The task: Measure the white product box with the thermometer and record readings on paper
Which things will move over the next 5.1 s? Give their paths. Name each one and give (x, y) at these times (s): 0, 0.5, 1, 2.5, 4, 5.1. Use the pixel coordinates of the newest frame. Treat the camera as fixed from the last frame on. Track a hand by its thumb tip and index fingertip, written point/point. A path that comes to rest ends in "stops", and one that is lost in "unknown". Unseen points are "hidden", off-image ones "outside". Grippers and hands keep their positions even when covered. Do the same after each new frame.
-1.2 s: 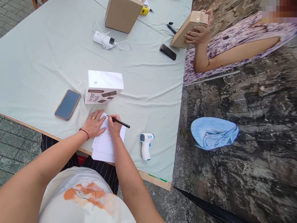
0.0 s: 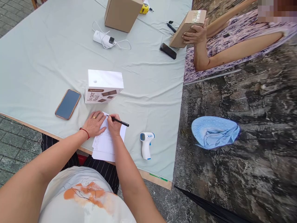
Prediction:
white Super Meal product box: (103, 87) (103, 87) (103, 87) (103, 87) (101, 85) (103, 94)
white and blue infrared thermometer: (147, 144) (147, 144) (147, 144) (147, 144) (144, 136) (106, 117)
black pen: (120, 121) (119, 121) (120, 122) (121, 122) (120, 140) (120, 140)
left hand: (105, 127)/(106, 117) (105, 127)/(106, 117) (105, 127)/(106, 117) (105, 127)/(106, 117) (95, 96)/(88, 85) (93, 101)/(90, 93)
right hand: (110, 116)/(110, 118) (110, 117)/(110, 118) (111, 117)/(111, 118) (112, 117)/(112, 118) (137, 136)/(147, 134) (101, 117)/(101, 121)

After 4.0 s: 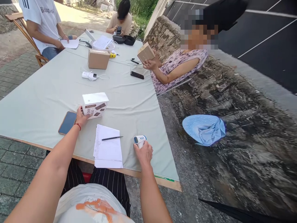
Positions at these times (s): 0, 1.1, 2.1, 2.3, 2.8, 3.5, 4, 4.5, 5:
white Super Meal product box: (95, 105) (97, 111) (97, 109) (94, 106) (97, 107) (100, 107) stops
white and blue infrared thermometer: (140, 142) (101, 127) (111, 130) (120, 130) (135, 136) (136, 141) stops
black pen: (112, 138) (112, 138) (112, 138) (112, 138) (112, 138) (114, 131) (113, 123) (108, 122) (107, 122)
left hand: (92, 114)/(85, 107) (91, 118)/(88, 113) (94, 121)/(85, 111) (93, 119)/(82, 108) (92, 118)/(83, 109) (97, 123)/(82, 112) (102, 126)/(85, 114) stops
right hand: (135, 144)/(144, 141) (99, 129)/(99, 133) (107, 133)/(108, 136) (115, 135)/(115, 137) (130, 138)/(135, 137) (120, 136)/(119, 136) (108, 128)/(108, 127) (107, 129)/(107, 130) (107, 130)/(107, 130)

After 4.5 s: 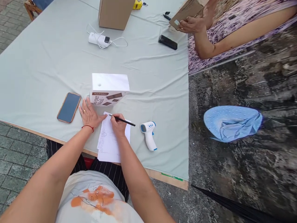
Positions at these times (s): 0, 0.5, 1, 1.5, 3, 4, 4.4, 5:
black pen: (123, 120) (121, 120) (122, 120) (122, 120) (124, 121) (123, 120) (126, 122) (118, 136)
left hand: (106, 115)/(87, 98) (106, 115)/(88, 97) (106, 115)/(88, 97) (105, 115)/(88, 97) (106, 115)/(89, 97) (105, 115)/(88, 98) (105, 115)/(88, 97) (99, 111)/(86, 97)
right hand: (113, 117)/(113, 117) (112, 117)/(112, 118) (112, 117)/(112, 118) (113, 117)/(113, 118) (114, 117)/(114, 118) (115, 118)/(115, 118) (116, 115)/(116, 116) (124, 129)/(122, 123)

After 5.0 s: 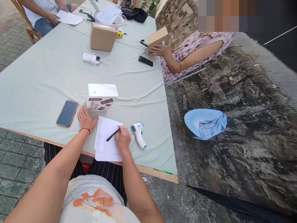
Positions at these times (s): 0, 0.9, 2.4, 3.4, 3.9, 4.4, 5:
white and blue infrared thermometer: (138, 134) (137, 130) (113, 105) (121, 120) (134, 132) (137, 133) (133, 129)
black pen: (113, 134) (112, 127) stops
left hand: (96, 117)/(84, 104) (94, 108)/(86, 98) (94, 108)/(90, 103) (94, 108)/(83, 97) unknown
right hand: (118, 132)/(117, 127) (132, 133)/(138, 131) (106, 109)/(104, 113) (113, 125)/(111, 128) (125, 135)/(122, 137) (130, 135)/(127, 138) (127, 132)/(133, 130)

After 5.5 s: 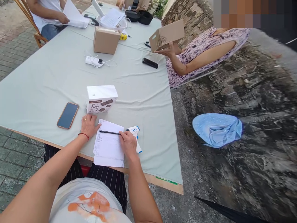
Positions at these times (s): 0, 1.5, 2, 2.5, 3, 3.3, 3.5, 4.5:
black pen: (110, 133) (113, 124) (119, 124) (122, 126) (112, 122) (111, 121) stops
right hand: (121, 135)/(118, 132) (107, 121)/(106, 119) (108, 120)/(106, 118) (109, 121)/(106, 119) (108, 123)/(108, 124) stops

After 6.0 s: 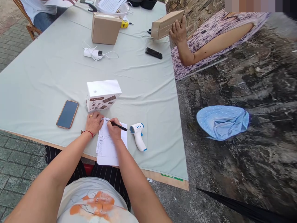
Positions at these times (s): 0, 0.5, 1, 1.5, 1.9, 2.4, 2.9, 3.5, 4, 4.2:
white and blue infrared thermometer: (138, 136) (138, 136) (138, 136) (138, 136) (138, 136) (138, 136) (138, 136) (135, 130) (114, 120) (111, 120)
black pen: (117, 125) (117, 125) (118, 125) (118, 125) (122, 126) (117, 128) (113, 130) stops
left hand: (102, 120)/(103, 119) (102, 120)/(103, 119) (102, 120)/(103, 119) (102, 120)/(103, 119) (102, 120)/(103, 119) (93, 115)/(92, 115) unknown
right hand: (110, 122)/(110, 124) (110, 122)/(111, 124) (111, 122)/(111, 124) (111, 123)/(111, 124) (115, 120)/(114, 118) (121, 127)/(118, 118) (120, 128)/(113, 121) (130, 133)/(139, 128) (111, 126)/(111, 127) (106, 123)/(107, 126)

